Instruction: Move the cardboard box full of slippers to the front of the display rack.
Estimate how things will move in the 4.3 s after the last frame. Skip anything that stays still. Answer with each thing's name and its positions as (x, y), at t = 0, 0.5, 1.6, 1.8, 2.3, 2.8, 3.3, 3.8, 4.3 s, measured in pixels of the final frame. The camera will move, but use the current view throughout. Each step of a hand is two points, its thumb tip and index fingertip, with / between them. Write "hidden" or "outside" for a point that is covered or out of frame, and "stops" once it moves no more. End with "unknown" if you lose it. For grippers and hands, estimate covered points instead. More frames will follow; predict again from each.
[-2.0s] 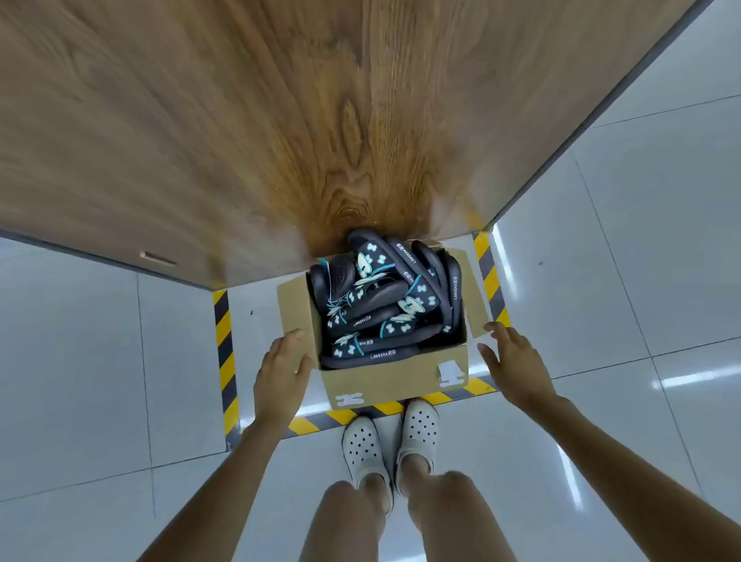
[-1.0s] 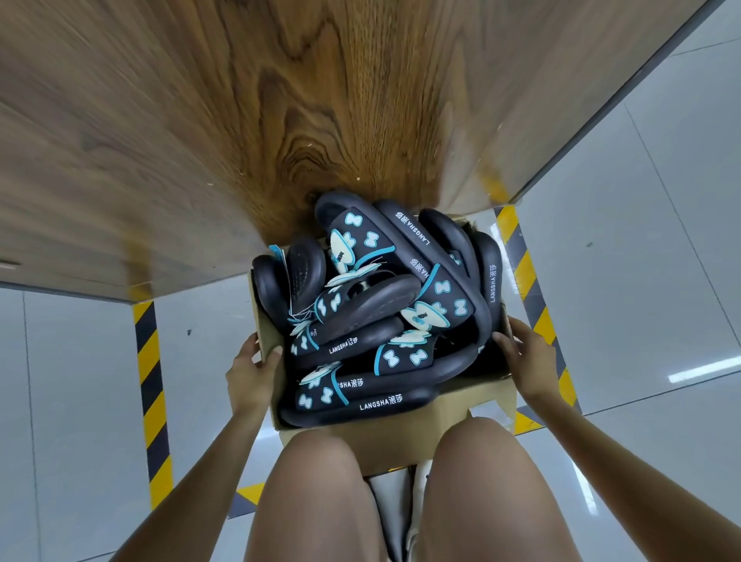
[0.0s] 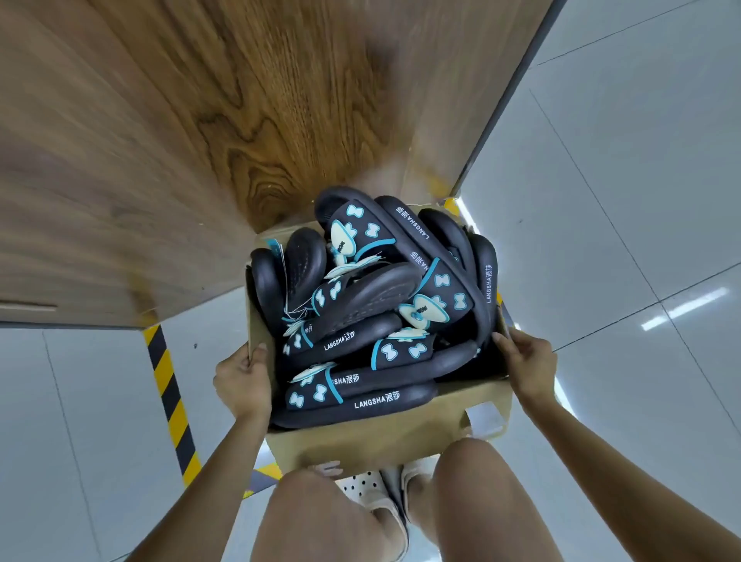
cardboard box of slippers: (380, 350) (483, 412) hidden hidden hidden hidden outside outside outside
left hand: (263, 349)/(245, 373) (245, 355)/(204, 418) unknown
right hand: (497, 334)/(490, 339) (727, 409)/(697, 404) unknown

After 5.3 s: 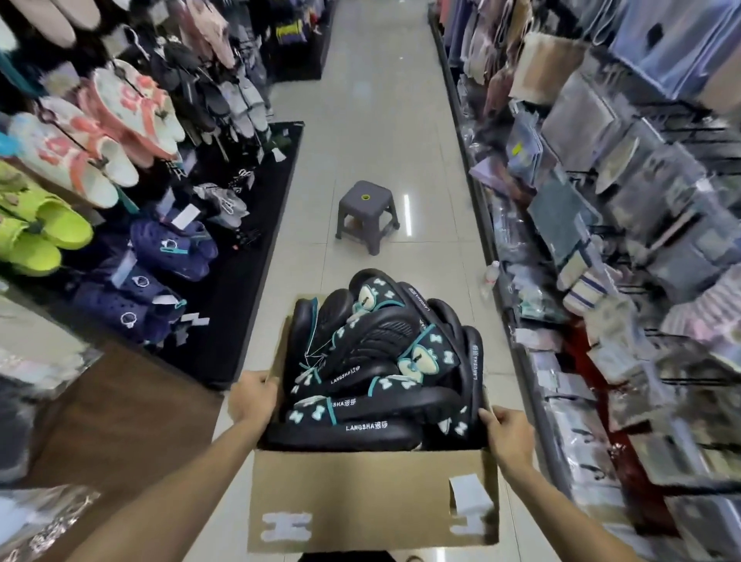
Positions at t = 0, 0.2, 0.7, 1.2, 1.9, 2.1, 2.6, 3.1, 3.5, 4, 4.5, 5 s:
cardboard box of slippers: (377, 417) (371, 350) (357, 243) (343, 180) (294, 157) (288, 158) (276, 151) (288, 159) (311, 168) (309, 175) (299, 208) (307, 250)
left hand: (272, 381)/(276, 391) (280, 325)/(283, 334) (281, 231)/(286, 236) (275, 191)/(279, 194) (236, 180)/(239, 183) (233, 185)/(238, 186) (245, 193)/(250, 195) (289, 197)/(293, 194) (339, 207)/(342, 204) (350, 203)/(356, 199) (328, 235)/(336, 229) (330, 279)/(334, 272)
right hand: (483, 415)/(495, 439) (464, 353)/(471, 367) (430, 246)/(435, 250) (397, 171)/(402, 171) (338, 140)/(340, 146) (326, 140)/(332, 144) (293, 133)/(297, 125) (278, 146)/(281, 149) (280, 163)/(285, 153) (266, 183)/(265, 168) (265, 206)/(269, 205) (279, 244)/(282, 243)

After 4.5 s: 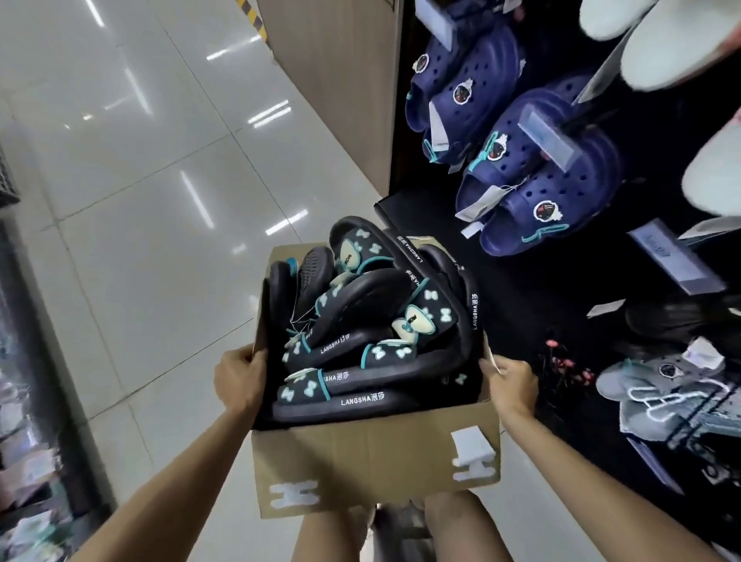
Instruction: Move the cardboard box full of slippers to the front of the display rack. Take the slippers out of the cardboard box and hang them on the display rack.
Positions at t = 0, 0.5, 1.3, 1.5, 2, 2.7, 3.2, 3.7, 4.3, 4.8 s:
cardboard box of slippers: (374, 380) (381, 369) (398, 378) (410, 384) (421, 401) (422, 423) stops
black slipper with bow: (359, 301) (359, 301) (359, 301) (359, 301) (359, 301) (359, 301) (359, 301) (359, 301) (391, 311) (390, 317)
left hand: (266, 350)/(257, 374) (306, 343)/(307, 358) (334, 357)/(338, 363) (343, 365)/(348, 366) (349, 379)/(349, 373) (408, 375)/(409, 377) (431, 408)/(433, 397) (423, 401)/(423, 390) (407, 394)/(401, 371) (406, 399)/(387, 396)
right hand: (481, 363)/(480, 373) (455, 365)/(451, 369) (462, 367)/(459, 372) (472, 370)/(470, 368) (483, 393)/(479, 396) (490, 395)/(481, 385) (491, 423)/(478, 418) (461, 414)/(456, 399) (427, 378)/(429, 351) (426, 391)/(426, 387)

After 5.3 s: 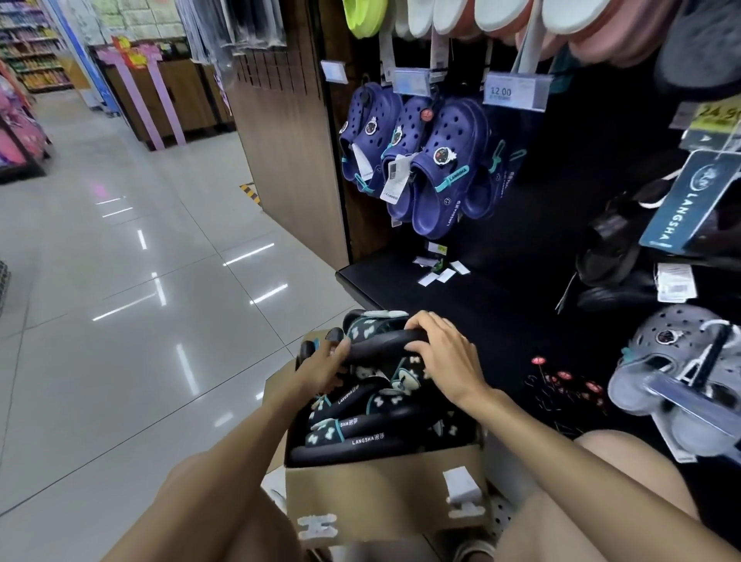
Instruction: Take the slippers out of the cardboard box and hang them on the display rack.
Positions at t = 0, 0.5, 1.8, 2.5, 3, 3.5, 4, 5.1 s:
black slipper with bow: (377, 340) (368, 334) (303, 312) (309, 291) (359, 294) (363, 304) (375, 326) (372, 331)
black slipper with bow: (345, 399) (345, 399) (342, 401) (371, 347) (453, 332) (407, 381) stops
left hand: (350, 336)/(347, 345) (379, 345)/(336, 305) (289, 337)/(279, 288) (305, 315)/(284, 270) (358, 314)/(342, 271) (360, 305)/(352, 278) (366, 313)/(371, 301) (376, 329)/(356, 329)
right hand: (405, 341)/(408, 330) (398, 381)/(400, 369) (373, 389)/(356, 372) (406, 334)/(401, 318) (505, 338)/(502, 321) (475, 384)/(456, 368) (478, 382)/(467, 366) (417, 392)/(424, 383)

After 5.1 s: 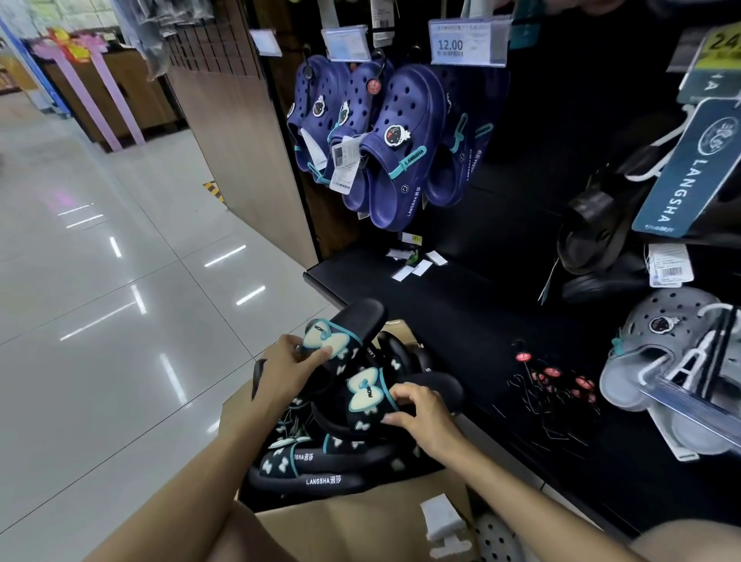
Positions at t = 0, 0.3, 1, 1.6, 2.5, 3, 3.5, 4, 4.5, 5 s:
black slipper with bow: (336, 342) (347, 334) (361, 338) (378, 314) (487, 306) (486, 315) (492, 315) (476, 311) (449, 302) (413, 292)
black slipper with bow: (382, 400) (383, 400) (380, 389) (375, 372) (459, 355) (457, 362) (463, 360) (452, 358) (432, 357) (400, 365)
black plastic hanger with red label: hidden hidden hidden hidden hidden hidden (561, 405) (555, 397) (529, 346) (433, 314)
left hand: (329, 348)/(307, 347) (316, 348)/(311, 337) (332, 354)/(334, 367) (372, 331)/(362, 331) (476, 316)/(466, 306) (473, 322)/(463, 310) (480, 321)/(470, 309) (468, 318)/(456, 307) (441, 312)/(434, 307) (419, 307)/(396, 298)
right hand: (381, 417)/(390, 405) (382, 414)/(387, 400) (389, 408)/(395, 396) (417, 396)/(412, 382) (560, 429)/(567, 408) (538, 426)/(552, 395) (560, 421)/(563, 406) (561, 413)/(562, 394) (513, 365)/(510, 340) (429, 351)/(429, 325)

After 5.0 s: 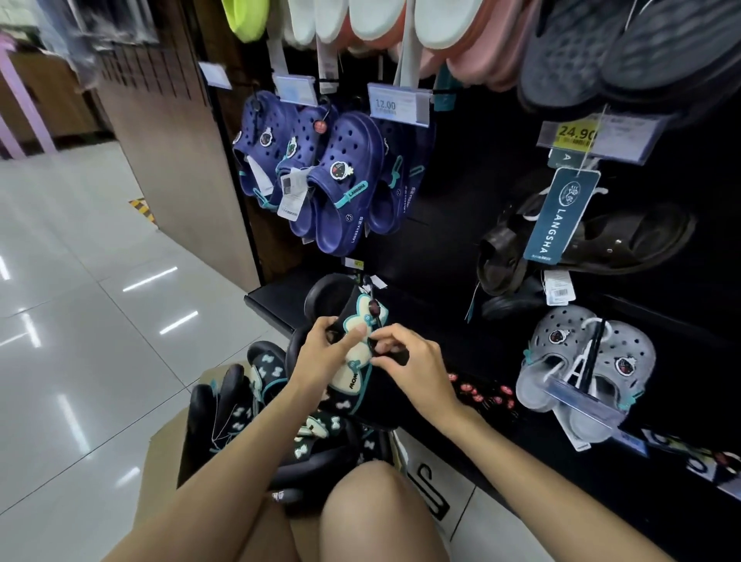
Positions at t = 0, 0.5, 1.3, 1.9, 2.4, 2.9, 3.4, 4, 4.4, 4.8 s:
black slipper with bow: (357, 311) (349, 303) (328, 310) (362, 309) (360, 309) (386, 349) (410, 334) (413, 336) (399, 348) (394, 367)
black slipper with bow: (345, 378) (330, 377) (316, 371) (339, 371) (327, 372) (327, 392) (342, 370) (352, 377) (336, 369) (331, 365)
black plastic hanger with red label: (375, 329) (341, 339) (375, 336) (365, 332) (349, 335) (361, 364) (369, 338) (375, 346) (363, 338) (353, 331)
left hand: (363, 323)/(341, 316) (346, 312)/(335, 324) (334, 321)/(314, 317) (358, 326)/(342, 310) (346, 312)/(321, 336) (369, 343)/(341, 358) (377, 329)/(362, 336) (388, 332)/(357, 345) (371, 318)/(345, 341) (363, 311)/(351, 333)
right hand: (372, 363)/(371, 339) (348, 358)/(344, 341) (384, 350)/(387, 326) (373, 346)/(381, 340) (362, 323)/(372, 328) (363, 331)/(356, 327) (416, 308)/(410, 315) (415, 311)/(412, 323) (400, 324)/(397, 339) (384, 342)/(383, 350)

